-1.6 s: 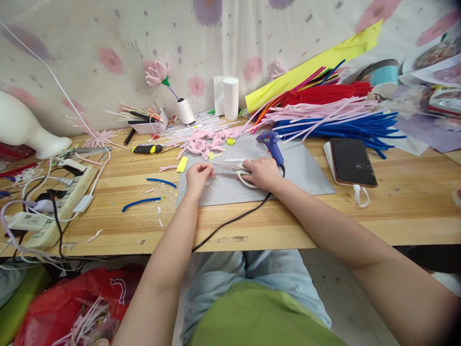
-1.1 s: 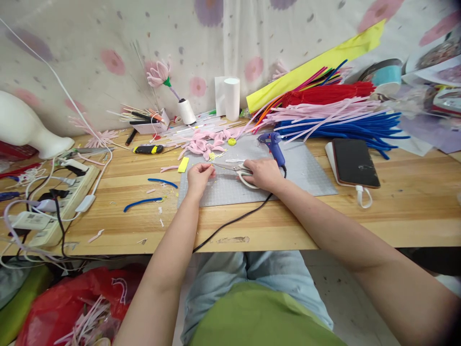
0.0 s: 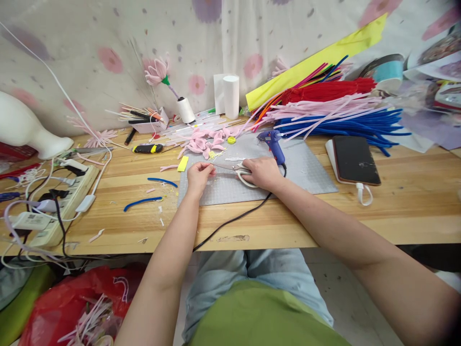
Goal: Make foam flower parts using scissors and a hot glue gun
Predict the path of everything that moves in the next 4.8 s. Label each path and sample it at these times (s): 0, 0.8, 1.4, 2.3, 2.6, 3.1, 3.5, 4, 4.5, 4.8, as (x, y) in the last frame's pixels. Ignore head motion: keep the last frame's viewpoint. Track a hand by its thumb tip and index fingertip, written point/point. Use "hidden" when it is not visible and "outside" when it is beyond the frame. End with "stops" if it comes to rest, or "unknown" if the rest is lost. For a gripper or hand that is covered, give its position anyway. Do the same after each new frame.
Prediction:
white-handled scissors: (238, 170) (239, 167) (240, 168) (237, 175) (237, 176) (236, 176) (237, 176) (248, 152) (235, 144) (242, 142)
tiny yellow foam piece: (211, 163) (211, 163) (211, 154) (212, 141) (212, 152) stops
left hand: (214, 165)/(211, 166) (215, 163)/(211, 166) (198, 160)/(202, 164) (214, 144)/(214, 146) (217, 155)/(216, 149) (221, 145)/(223, 147) (211, 146)/(209, 139) (220, 166)/(222, 161) (230, 171)/(232, 170) (211, 152)/(212, 153)
right hand: (238, 175)/(246, 169) (240, 171)/(248, 166) (239, 174)/(247, 170) (245, 178)/(243, 171) (244, 178)/(242, 171) (244, 178)/(243, 172) (245, 178)/(243, 172) (244, 153)/(251, 152) (238, 153)/(242, 143) (245, 150)/(250, 143)

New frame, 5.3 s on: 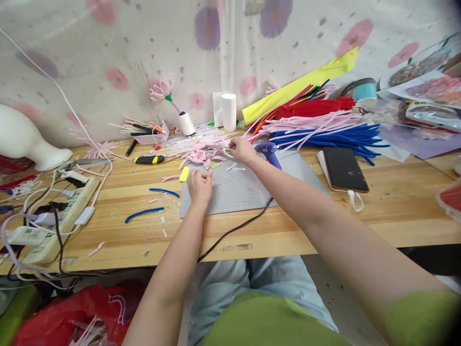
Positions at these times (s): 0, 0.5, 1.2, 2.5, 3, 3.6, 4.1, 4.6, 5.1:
white-handled scissors: (228, 151) (231, 153) (231, 152) (237, 153) stops
thin white scrap strip: (238, 169) (238, 169) (238, 169) (248, 165) (245, 166) hidden hidden hidden hidden
left hand: (210, 171)/(207, 180) (209, 176)/(210, 175) (226, 179)/(228, 175) (238, 182)/(224, 171) (223, 183)/(223, 172) (208, 181)/(206, 170) (205, 175)/(199, 162) (197, 174)/(196, 167) (200, 177)/(197, 162)
right hand: (231, 152)/(229, 150) (235, 156)/(233, 153) (238, 154)/(232, 151) (246, 162)/(251, 156) (244, 169)/(240, 161) (231, 169)/(225, 165) (227, 169)/(219, 164) (224, 170)/(217, 162) (237, 164)/(227, 156)

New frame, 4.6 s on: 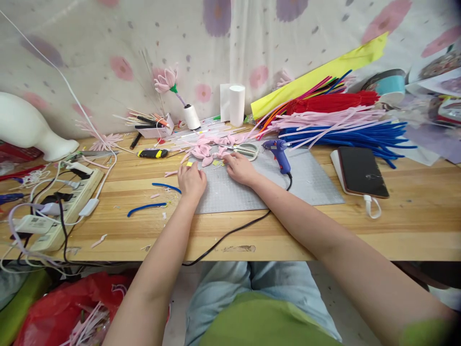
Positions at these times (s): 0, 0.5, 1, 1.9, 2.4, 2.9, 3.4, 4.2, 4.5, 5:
white-handled scissors: (242, 150) (242, 150) (242, 150) (242, 150) (242, 150) (242, 150) (242, 150) (237, 150) (236, 150) (234, 158)
short yellow foam strip: (189, 164) (189, 164) (189, 164) (189, 164) (200, 167) (211, 169) (223, 171) (216, 172) (212, 171) (209, 169)
left hand: (201, 171)/(199, 163) (204, 173)/(201, 158) (197, 171)/(192, 157) (164, 164)/(160, 159) unknown
right hand: (229, 167)/(221, 158) (243, 161)/(233, 152) (251, 164)/(244, 161) (256, 163)/(250, 157) (256, 163)/(250, 159) (255, 160)/(252, 152) (225, 166)/(230, 155) (241, 153)/(239, 149) (240, 151)/(240, 147) (228, 163)/(237, 161)

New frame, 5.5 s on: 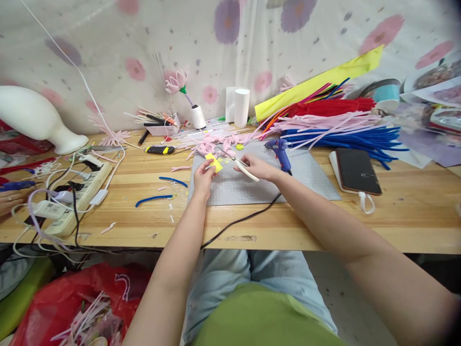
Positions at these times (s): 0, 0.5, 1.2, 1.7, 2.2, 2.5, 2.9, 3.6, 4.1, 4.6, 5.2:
white-handled scissors: (240, 165) (254, 166) (251, 164) (250, 163) (249, 161) (238, 167) (225, 174) (223, 174) (225, 174) stops
short yellow foam strip: (213, 163) (220, 167) (225, 170) (224, 169) (220, 167) (202, 162) (198, 160) (198, 163) (199, 163) stops
left hand: (216, 166)/(214, 160) (222, 171)/(221, 160) (226, 175)/(226, 163) (226, 175)/(225, 163) (221, 171)/(218, 158) (204, 163)/(192, 153) (200, 162)/(186, 153) (199, 165)/(186, 156) (199, 166)/(189, 157) stops
right hand: (232, 169)/(241, 167) (250, 175)/(258, 170) (246, 173)/(255, 168) (245, 172)/(254, 166) (246, 172)/(254, 165) (233, 176)/(240, 170) (219, 181)/(228, 173) stops

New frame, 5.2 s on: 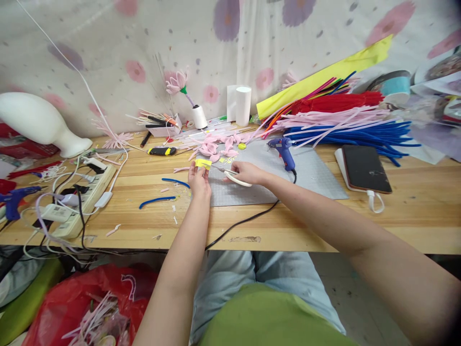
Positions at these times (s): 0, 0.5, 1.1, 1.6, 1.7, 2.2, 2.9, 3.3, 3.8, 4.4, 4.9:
white-handled scissors: (229, 174) (230, 174) (231, 173) (240, 172) (250, 168) (249, 170) (248, 169) (247, 169) (245, 170) (243, 171) (249, 166)
short yellow foam strip: (203, 163) (205, 163) (209, 164) (206, 163) (208, 162) (220, 168) (221, 166) (222, 168) (221, 167) (220, 168) (210, 163)
left hand: (204, 167)/(193, 157) (205, 167)/(195, 157) (210, 167)/(198, 156) (207, 166)/(195, 155) (208, 166)/(199, 154) (221, 173)/(215, 156) (224, 174)/(216, 157) (224, 175)/(218, 158) (223, 176)/(218, 160) (223, 176)/(217, 160) (217, 179)/(209, 161)
right hand: (222, 180)/(233, 176) (223, 180)/(234, 176) (223, 180)/(234, 176) (234, 182)/(244, 176) (243, 179)/(253, 173) (247, 180)/(255, 171) (245, 181)/(252, 171) (243, 179)/(253, 169) (240, 181)/(249, 173) (239, 181)/(250, 173) (242, 176)/(254, 170)

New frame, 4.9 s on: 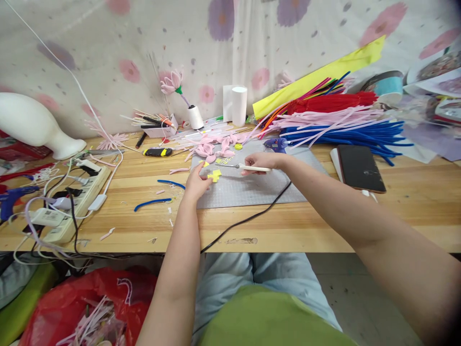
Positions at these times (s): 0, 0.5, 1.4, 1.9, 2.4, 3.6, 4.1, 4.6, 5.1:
white-handled scissors: (245, 167) (244, 165) (229, 156) (224, 158) (225, 157) (229, 168) (225, 173) stops
short yellow foam strip: (206, 164) (202, 164) (219, 164) (216, 166) (217, 165) (201, 161) (201, 161) (203, 163) (196, 167)
left hand: (213, 180)/(206, 162) (205, 169)/(204, 161) (223, 172)/(218, 158) (218, 169)/(208, 161) (217, 170)/(209, 162) (203, 164)/(199, 165) (202, 166)/(198, 166) (203, 167)/(199, 166) (198, 168)/(192, 169)
right hand: (239, 177)/(250, 171) (236, 171)/(249, 168) (222, 165)/(229, 158) (216, 169)/(226, 162) (216, 166)/(227, 159) (225, 178)/(234, 169) (221, 183)/(229, 175) (217, 181)/(229, 176) (217, 178)/(231, 176)

